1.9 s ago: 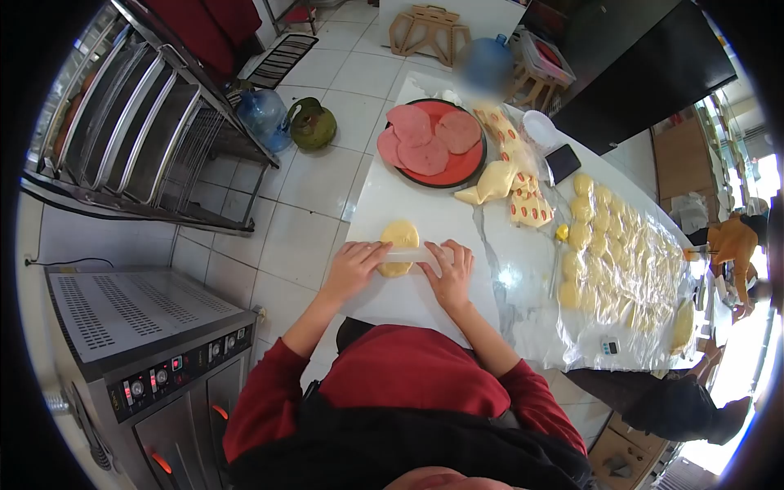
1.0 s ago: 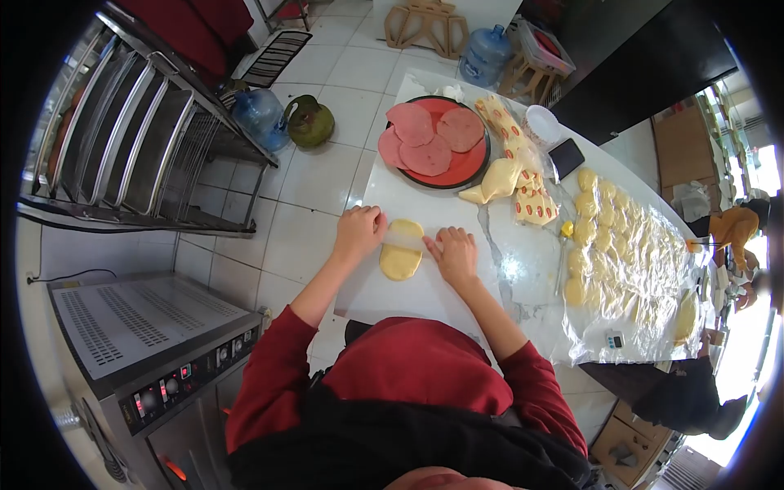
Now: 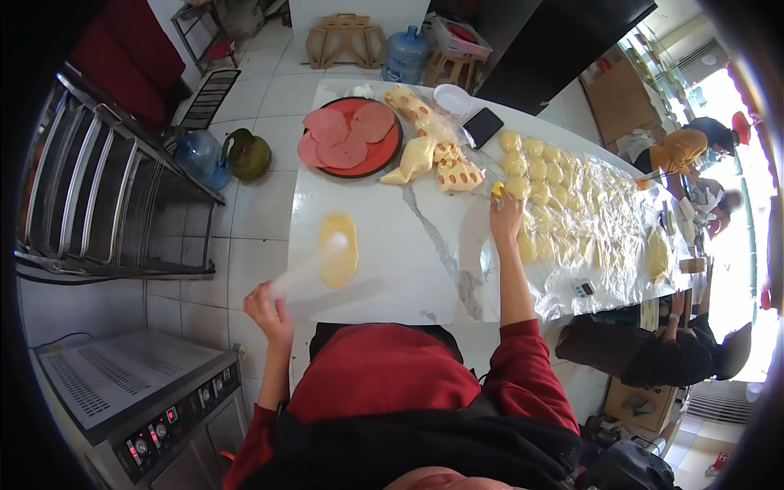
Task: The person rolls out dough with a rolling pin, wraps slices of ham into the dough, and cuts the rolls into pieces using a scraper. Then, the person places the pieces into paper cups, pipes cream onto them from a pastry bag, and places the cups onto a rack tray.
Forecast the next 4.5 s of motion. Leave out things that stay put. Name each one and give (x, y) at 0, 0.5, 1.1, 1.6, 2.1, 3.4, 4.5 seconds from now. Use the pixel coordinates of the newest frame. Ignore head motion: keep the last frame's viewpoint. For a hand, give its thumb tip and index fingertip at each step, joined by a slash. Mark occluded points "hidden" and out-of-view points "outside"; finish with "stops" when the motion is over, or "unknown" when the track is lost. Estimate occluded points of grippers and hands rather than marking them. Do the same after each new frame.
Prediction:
white rolling pin: (306, 266) (249, 233) (230, 237) (239, 252) (282, 227) (531, 211) (399, 203)
yellow dough piece: hidden hidden hidden hidden hidden (634, 256) (634, 311)
clear plastic sheet: (573, 223) (573, 223) (573, 223) (573, 223) (573, 223) (606, 240) (575, 220)
left hand: (279, 295)/(269, 283) (249, 266)/(234, 258) (243, 272)/(228, 265) (251, 286)/(237, 275) (299, 266)/(296, 265) (537, 248)/(527, 259) (431, 239)/(418, 239)
right hand: (494, 200)/(501, 187) (499, 188)/(500, 186) (453, 229)/(452, 225) (424, 262)/(436, 237) (393, 266)/(404, 238) (661, 286)/(659, 279) (630, 315)/(635, 310)

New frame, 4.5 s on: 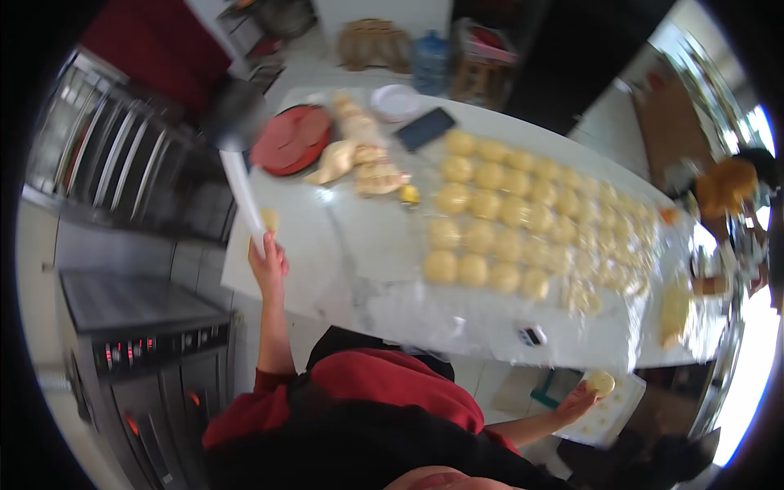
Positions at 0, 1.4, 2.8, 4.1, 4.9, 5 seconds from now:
white rolling pin: (245, 200) (329, 218) (310, 278) (301, 246) (317, 206) (312, 220)
yellow dough piece: (599, 383) (305, 237) (314, 246) (284, 236) (298, 230) (295, 228)
left hand: (269, 233)/(271, 232) (311, 192)/(312, 184) (287, 281)/(281, 266) (285, 254)/(282, 234) (303, 197)/(301, 201) (295, 208)/(294, 209)
right hand: (594, 388)/(608, 381) (353, 198)/(368, 190) (335, 231)/(351, 205) (320, 261)/(322, 229) (328, 197)/(339, 207) (324, 212)/(335, 218)

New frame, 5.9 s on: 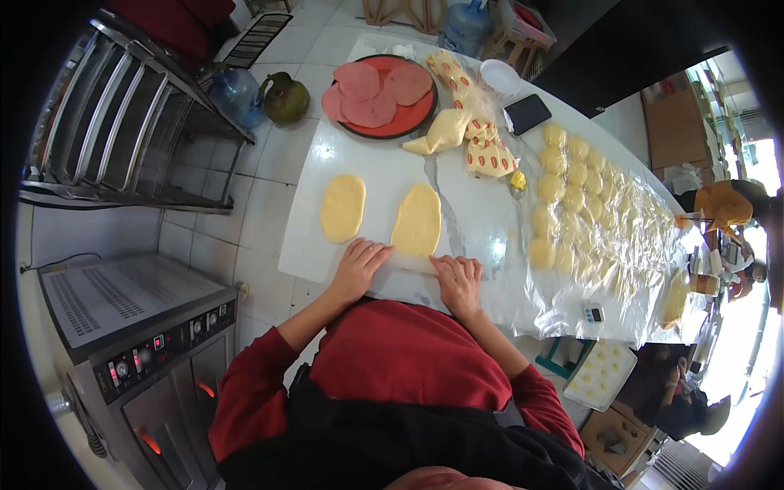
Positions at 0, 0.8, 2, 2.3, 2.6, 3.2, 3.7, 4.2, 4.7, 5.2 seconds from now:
white rolling pin: (410, 263) (418, 183) (352, 216) (348, 253) (432, 208) (489, 216) (491, 221) (492, 226) stops
pink ham slice: (333, 103) (333, 103) (333, 103) (333, 103) (333, 103) (332, 103) (320, 112) (339, 164) (342, 190) (342, 190)
darker pink ham slice: (408, 83) (408, 83) (408, 83) (408, 83) (408, 83) (408, 83) (408, 83) (395, 85) (415, 194) (423, 204)
left hand: (378, 264)/(389, 242) (316, 157)/(312, 137) (342, 165)/(330, 139) (334, 250)/(328, 219) (306, 128)/(298, 116) (331, 90)/(324, 91) (311, 114)/(299, 104) (323, 159)/(326, 147) (324, 187)/(322, 173) (329, 192)/(323, 177)
right hand: (442, 275)/(434, 256) (443, 200)/(446, 181) (356, 227)/(368, 205) (370, 265)/(357, 245) (449, 240)/(454, 218) (493, 244)/(510, 229) (410, 93)/(426, 74) (415, 83)/(416, 76) (431, 177)/(429, 168) (443, 195)/(447, 185)

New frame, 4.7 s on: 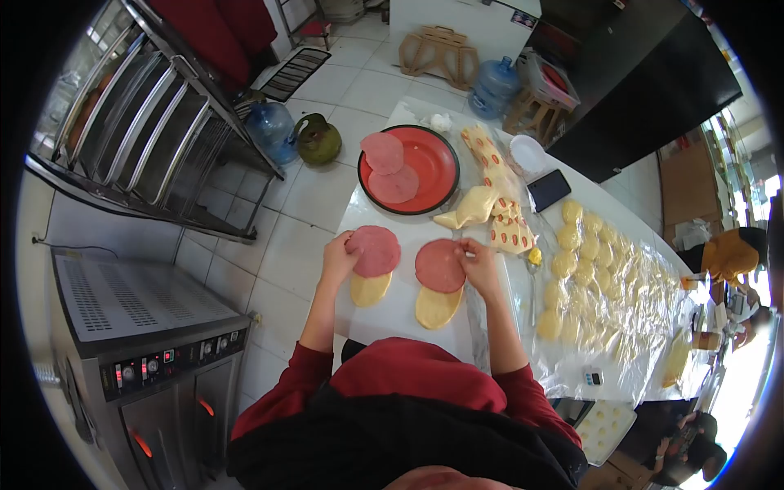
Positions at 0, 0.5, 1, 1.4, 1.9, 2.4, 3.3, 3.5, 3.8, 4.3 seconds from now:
darker pink ham slice: (441, 266) (447, 275) (446, 277) (446, 277) (446, 277) (447, 275) (444, 284) (443, 293) (441, 297) (440, 303)
left hand: (358, 249)/(356, 235) (362, 254)/(357, 239) (368, 249)/(363, 234) (399, 347)/(423, 335) (361, 329)/(365, 306) (436, 279)/(441, 251) (434, 279)/(447, 269) (425, 286)/(437, 279) (436, 284)/(442, 275) (422, 298)/(429, 293)
right hand: (457, 252)/(456, 243) (466, 268)/(471, 259) (452, 311)/(452, 298) (442, 359)/(435, 340) (386, 331)/(371, 315) (458, 280)/(468, 267) (458, 287)/(457, 277) (462, 293)/(458, 286) (457, 290)/(459, 280) (461, 309)/(460, 302)

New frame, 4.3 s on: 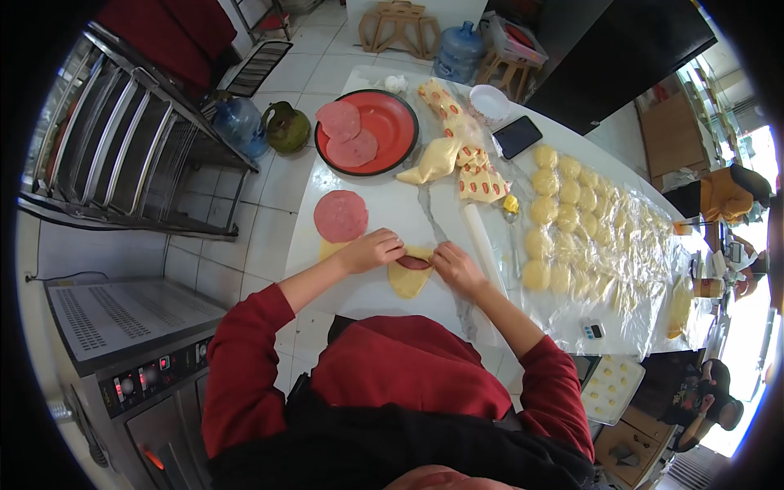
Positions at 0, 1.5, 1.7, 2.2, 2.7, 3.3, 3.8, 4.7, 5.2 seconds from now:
yellow dough piece: (410, 268) (408, 293) (407, 295) (425, 259) (430, 266) stops
pink ham slice: (341, 216) (341, 216) (341, 216) (341, 216) (338, 223) (333, 234) (334, 241) hidden hidden
left hand: (392, 259)/(399, 252) (390, 304)/(398, 292) (396, 299)/(405, 288) (404, 261)/(412, 232) (334, 213)/(339, 201) (324, 226)/(331, 215) (312, 241)/(316, 236) (316, 258)/(321, 249) (313, 285)/(329, 280)
right hand: (436, 267)/(434, 259) (422, 308)/(420, 298) (415, 302)/(415, 290) (426, 257)/(436, 231) (351, 217)/(349, 207) (349, 231)/(351, 219) (355, 249)/(351, 240) (353, 260)/(353, 249) (353, 290)/(338, 275)

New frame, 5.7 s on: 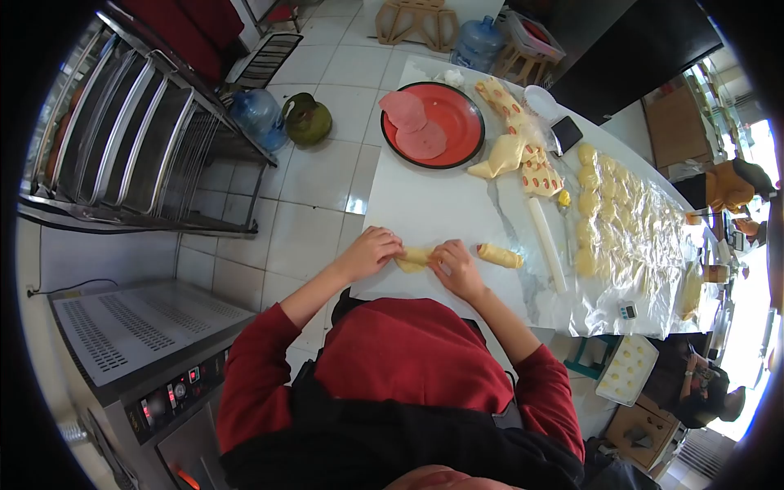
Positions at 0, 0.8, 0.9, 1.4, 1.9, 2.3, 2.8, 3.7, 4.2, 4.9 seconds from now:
yellow dough piece: (415, 257) (430, 239) (435, 227) (458, 229) (450, 232) (453, 241) (448, 268) (438, 315) (438, 315) hidden
left hand: (393, 259)/(401, 253) (420, 252)/(424, 233) (425, 239)/(428, 220) (441, 244)/(449, 211) (455, 257)/(463, 224) (456, 263)/(468, 232) unknown
right hand: (433, 265)/(435, 258) (439, 249)/(441, 231) (444, 240)/(446, 221) (454, 237)/(461, 214) (537, 322)/(550, 317) (511, 385)/(522, 383) (464, 421)/(475, 419) (409, 488)/(416, 485) outside outside

